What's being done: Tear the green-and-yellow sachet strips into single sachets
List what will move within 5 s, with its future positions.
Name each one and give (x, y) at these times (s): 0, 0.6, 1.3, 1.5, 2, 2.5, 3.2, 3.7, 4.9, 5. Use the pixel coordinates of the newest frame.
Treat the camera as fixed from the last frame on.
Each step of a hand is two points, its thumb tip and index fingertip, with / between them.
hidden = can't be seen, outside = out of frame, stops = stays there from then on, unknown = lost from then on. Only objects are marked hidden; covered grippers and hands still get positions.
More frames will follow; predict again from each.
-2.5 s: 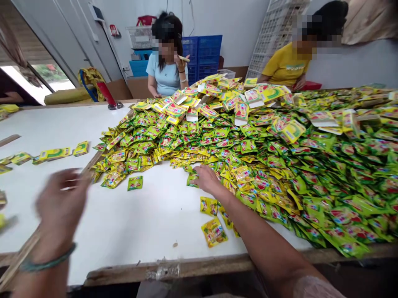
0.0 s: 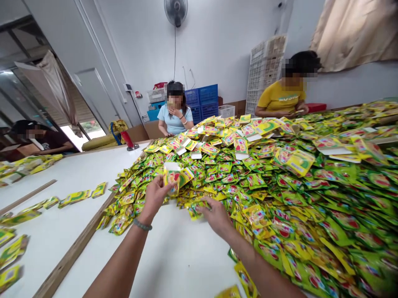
small yellow printed carton: (172, 177) (185, 234) (177, 240) (167, 240) outside stops
small yellow printed carton: (185, 175) (156, 222) stops
green sachet: (140, 229) (140, 229) (140, 229) (140, 229) (140, 229) (144, 217) (168, 226) (165, 225) (177, 235) (178, 234)
yellow sachet: hidden hidden hidden hidden hidden hidden (192, 195) (183, 203) (185, 232) (186, 231)
left hand: (177, 182)/(173, 179) (187, 229)/(187, 226) (183, 227)/(183, 221) (171, 225)/(173, 221) (118, 231)/(120, 214) (147, 217)/(149, 216) (167, 218)/(165, 223) (164, 218)/(164, 219) (180, 229)/(177, 221) (178, 223)/(173, 218)
right hand: (198, 206)/(197, 204) (195, 217)/(193, 213) (183, 222)/(181, 212) (175, 223)/(176, 211) (200, 203)/(198, 201) (198, 201)/(194, 197) (193, 203)/(191, 203) (190, 206)/(192, 208) (181, 230)/(181, 222) (183, 228)/(182, 222)

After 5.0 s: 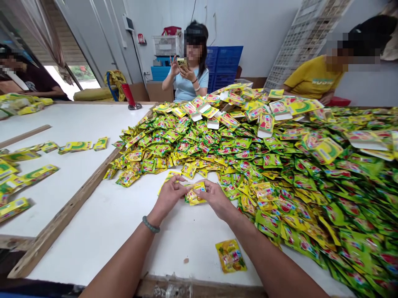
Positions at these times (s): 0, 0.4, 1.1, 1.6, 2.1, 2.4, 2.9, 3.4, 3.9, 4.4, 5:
small yellow printed carton: (169, 181) (176, 181) (191, 200) (190, 201) (188, 201) (185, 205) (38, 185) (38, 185) (38, 185) (38, 185) hidden
green sachet: (190, 195) (204, 182) (207, 191) hidden hidden hidden hidden hidden hidden hidden hidden
yellow sachet: (198, 193) (207, 179) (210, 188) hidden hidden hidden hidden hidden hidden hidden hidden
green sachet: (198, 193) (198, 193) (198, 193) (198, 193) (198, 193) (198, 193) (198, 193) (201, 195) (201, 185) (175, 175) (195, 188)
left hand: (191, 185)/(183, 180) (177, 185)/(174, 176) (195, 192)/(195, 189) (197, 193)/(195, 188) (194, 191)/(194, 186) (195, 192)/(194, 189) (160, 173)/(153, 177) (203, 199)/(197, 190) (202, 188)/(200, 186) (176, 173)/(173, 175) (193, 183)/(191, 182)
right hand: (197, 190)/(194, 185) (209, 180)/(207, 173) (208, 187)/(204, 184) (202, 184)/(202, 176) (198, 187)/(200, 172) (197, 191)/(195, 173) (217, 177)/(212, 176) (204, 191)/(202, 189) (201, 182)/(205, 189) (192, 175)/(181, 171) (197, 180)/(200, 182)

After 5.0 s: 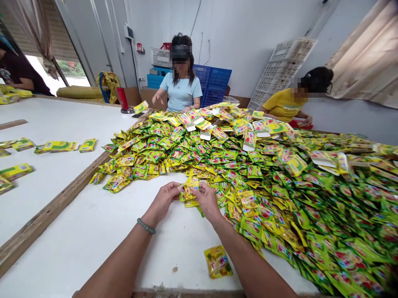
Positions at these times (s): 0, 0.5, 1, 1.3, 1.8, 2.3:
small yellow printed carton: hidden hidden (251, 134) (187, 185) (191, 195) (197, 198)
green sachet: (188, 194) (198, 188) (212, 203) stops
yellow sachet: (192, 192) (201, 186) (197, 196) (196, 197) (213, 180) (209, 186)
left hand: (187, 189)/(185, 188) (195, 192)/(187, 186) (188, 181)/(184, 182) (182, 186)/(179, 170) (190, 191)/(188, 190) (197, 198)/(196, 192)
right hand: (191, 186)/(193, 188) (201, 182)/(200, 182) (241, 138)/(243, 135) (198, 198)/(195, 195) (210, 182)/(209, 179) (207, 185)/(212, 188)

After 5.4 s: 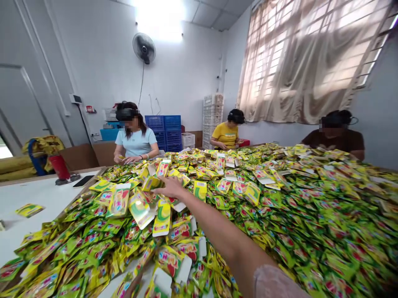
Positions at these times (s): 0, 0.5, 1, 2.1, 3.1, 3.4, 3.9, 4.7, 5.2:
right hand: (152, 193)/(158, 177) (169, 238)/(167, 223) outside outside/(196, 290) outside outside outside outside outside

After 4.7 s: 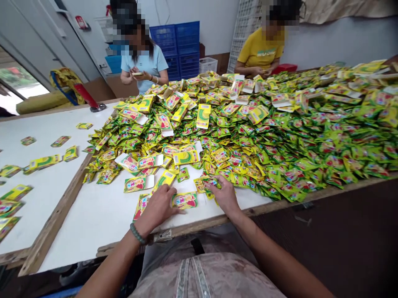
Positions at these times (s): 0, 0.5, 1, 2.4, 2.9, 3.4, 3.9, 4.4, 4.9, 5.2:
small yellow printed carton: (185, 200) (189, 194) (170, 173) (40, 203) stops
yellow sachet: (203, 185) (202, 186) (179, 161) hidden hidden hidden hidden hidden hidden hidden
green sachet: (211, 184) (210, 186) (183, 159) hidden hidden hidden hidden hidden hidden hidden
green sachet: hidden hidden hidden hidden (189, 163) (188, 153) (177, 165) (179, 164) (180, 165) (185, 164)
left hand: (184, 209)/(179, 194) (194, 202)/(185, 195) (174, 168)/(174, 165) (137, 166)/(134, 162) (171, 165)/(173, 165) (168, 162)/(167, 160) (169, 163)/(170, 161) (174, 161)/(173, 163) (179, 167)/(177, 162) (177, 164)/(178, 163)
right hand: (206, 183)/(208, 181) (206, 184)/(210, 182) (180, 161)/(179, 158) (187, 179)/(183, 175) (193, 162)/(189, 158) (190, 155)/(188, 151) (181, 163)/(181, 163) (180, 162)/(182, 161) (183, 163)/(186, 165) (185, 163)/(187, 164)

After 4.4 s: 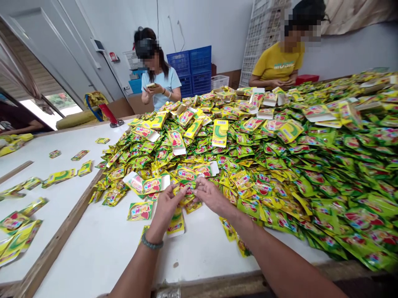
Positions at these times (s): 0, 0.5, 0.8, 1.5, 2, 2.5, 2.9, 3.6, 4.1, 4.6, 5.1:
small yellow printed carton: (155, 185) (155, 185) (155, 185) (155, 190) (186, 210) (189, 211) (189, 198) (186, 205) (185, 208) (54, 221) (54, 221)
small yellow printed carton: (200, 180) (200, 180) (200, 180) (200, 180) (200, 180) (200, 180) (200, 180) (200, 180) (200, 180) (200, 180) (203, 192)
green sachet: (190, 190) (191, 191) (197, 191) (194, 187) (197, 186) (202, 189) (200, 188) hidden hidden hidden hidden
yellow sachet: (183, 193) (184, 192) (186, 194) (189, 188) (192, 189) (197, 192) hidden hidden hidden hidden hidden
left hand: (184, 188)/(183, 188) (190, 196)/(188, 188) (187, 192)/(188, 189) (155, 190)/(152, 183) (194, 198)/(190, 188) (196, 200)/(193, 191) (197, 206)/(194, 180) (189, 194)/(192, 186) (189, 195)/(191, 190) unknown
right hand: (191, 189)/(193, 186) (195, 189)/(198, 191) (197, 190)/(200, 190) (195, 185)/(194, 179) (200, 182)/(196, 176) (203, 188)/(196, 184) (198, 182)/(199, 176) (195, 186)/(190, 182) (192, 193)/(186, 176) (209, 190)/(213, 183) (207, 194)/(203, 182)

